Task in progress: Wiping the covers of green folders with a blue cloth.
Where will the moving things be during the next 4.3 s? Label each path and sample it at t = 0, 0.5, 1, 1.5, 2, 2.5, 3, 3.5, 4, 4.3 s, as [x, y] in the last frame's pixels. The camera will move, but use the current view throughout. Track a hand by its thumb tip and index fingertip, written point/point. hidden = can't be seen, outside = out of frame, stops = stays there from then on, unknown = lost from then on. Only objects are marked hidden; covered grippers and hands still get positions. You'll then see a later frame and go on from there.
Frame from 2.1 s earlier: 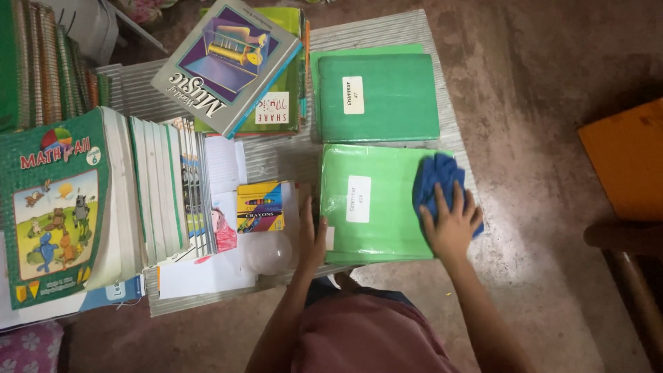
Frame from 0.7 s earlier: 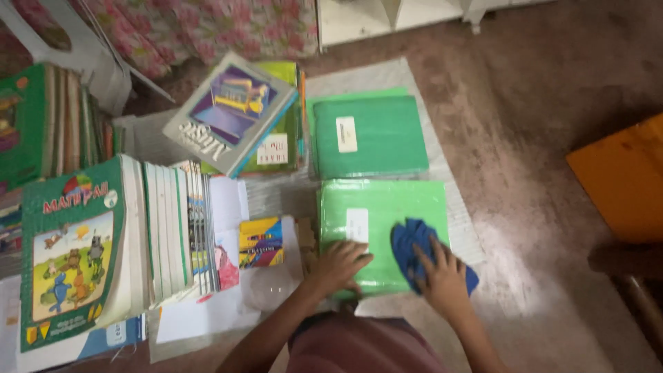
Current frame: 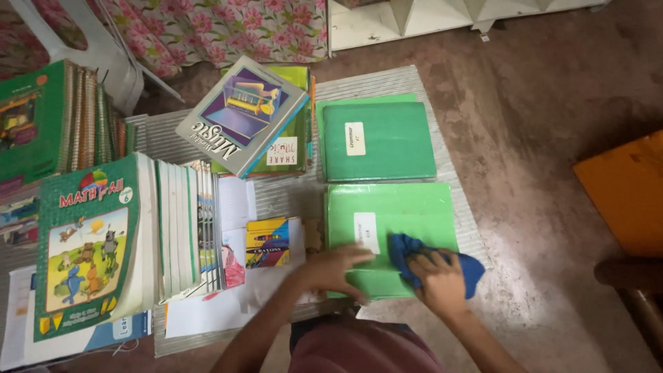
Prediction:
blue cloth: [435, 265] [494, 193] [347, 244] [360, 238] [426, 212] [400, 261] [347, 219] [396, 259] [419, 209] [395, 254]
light green folder with Grammar label: [392, 240] [414, 243] [394, 250] stops
left hand: [360, 296]/[374, 255] [352, 269]/[347, 257] [317, 254]/[338, 260] [309, 249]/[349, 257] [310, 252]/[349, 258] [306, 253]/[347, 258] [307, 252]/[347, 257] [312, 256]/[348, 261] [309, 255]/[345, 255] [306, 255]/[348, 257]
right hand: [411, 273]/[411, 259] [494, 204]/[501, 193] [339, 261]/[335, 236] [346, 257]/[345, 228] [395, 222]/[408, 196] [385, 278]/[369, 250] [332, 240]/[327, 215] [368, 274]/[365, 235] [388, 216]/[403, 191] [367, 264]/[371, 236]

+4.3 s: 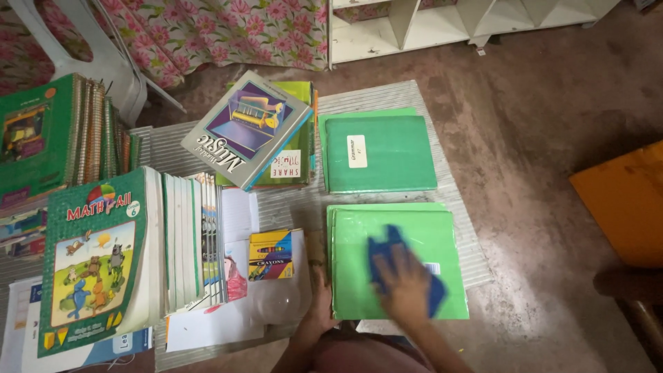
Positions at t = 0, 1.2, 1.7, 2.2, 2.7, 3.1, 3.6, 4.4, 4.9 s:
blue cloth: [402, 269] [400, 295] [438, 256] [360, 263] [363, 273] [400, 265] [398, 245] [389, 241] [373, 276]
light green folder with Grammar label: [398, 264] [399, 269] [401, 287] [395, 271] [395, 269] [393, 272] [393, 267] [395, 272] [389, 258]
left hand: [311, 270]/[352, 271] [348, 287]/[352, 285] [357, 296]/[355, 262] [335, 294]/[333, 281] [318, 272]/[332, 269] [318, 271]/[328, 263] [324, 271]/[336, 276] [326, 269]/[329, 273] [329, 269]/[332, 269]
right hand: [373, 279]/[377, 251] [392, 318]/[383, 283] [459, 257]/[438, 243] [340, 294]/[343, 262] [353, 291]/[347, 270] [386, 270]/[387, 249] [383, 250]/[389, 233] [369, 253]/[381, 229] [369, 291]/[368, 264]

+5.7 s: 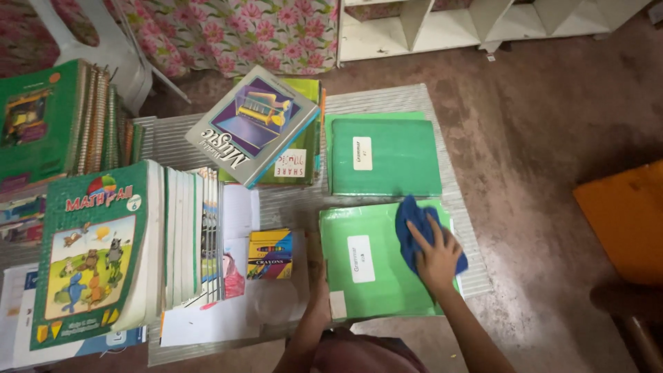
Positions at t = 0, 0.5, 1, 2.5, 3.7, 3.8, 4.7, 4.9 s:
blue cloth: [425, 235] [364, 289] [364, 230] [456, 295] [451, 194] [447, 197] [499, 268] [434, 242]
light green folder with Grammar label: [387, 261] [388, 267] [387, 261] [385, 262] [422, 305] stops
dark green folder with Grammar label: [385, 157] [385, 157] [385, 157] [385, 157] [389, 149] [390, 152] [395, 243] [392, 250]
left hand: [321, 265]/[331, 273] [321, 269]/[340, 269] [309, 266]/[331, 268] [337, 270]/[325, 251] [337, 184]/[329, 183] [338, 178]/[332, 187] [344, 261]/[347, 258] [327, 243]/[344, 249]
right hand: [418, 255]/[406, 224] [359, 309]/[352, 281] [346, 251]/[348, 225] [447, 302]/[450, 276] [456, 188]/[444, 188] [446, 180]/[441, 187] [493, 272]/[504, 246] [411, 258]/[417, 228]

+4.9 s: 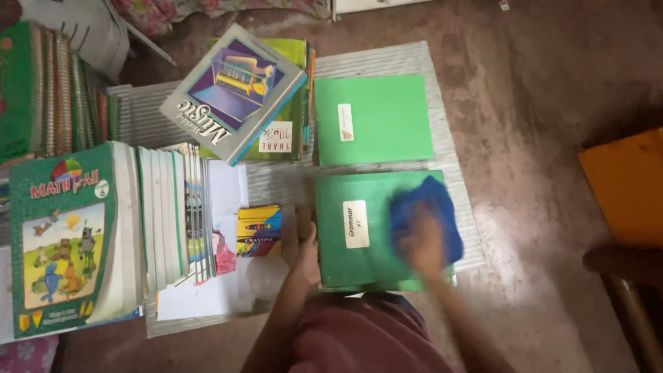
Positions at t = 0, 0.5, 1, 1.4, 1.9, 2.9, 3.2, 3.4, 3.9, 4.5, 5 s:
blue cloth: [427, 220] [424, 203] [417, 207] [376, 236] [467, 235] [451, 228] [359, 218] [428, 198] [433, 198] [434, 150] [481, 200]
dark green folder with Grammar label: [381, 230] [369, 234] [372, 239] [381, 235] [382, 236] [380, 241] [381, 244] [379, 245] [379, 240] [378, 231] [378, 231]
light green folder with picture sticker: [373, 120] [373, 120] [373, 120] [373, 120] [373, 120] [373, 120] [373, 120] [373, 120] [373, 120] [372, 115] [382, 147]
left hand: [317, 219]/[336, 224] [302, 217]/[321, 225] [305, 226]/[334, 227] [317, 223]/[328, 232] [345, 237]/[328, 229] [333, 234]/[314, 206] [330, 203]/[327, 181] [329, 199]/[322, 178] [317, 203]/[319, 186] [332, 141]/[326, 146] [330, 191]/[317, 173]
right hand: [403, 235]/[410, 205] [391, 205]/[403, 180] [386, 218]/[398, 192] [363, 264]/[363, 233] [469, 240]/[485, 219] [439, 238]/[457, 217] [349, 251]/[343, 217] [417, 212]/[421, 189] [434, 200]/[445, 177] [441, 139]/[442, 138] [485, 197]/[471, 182]

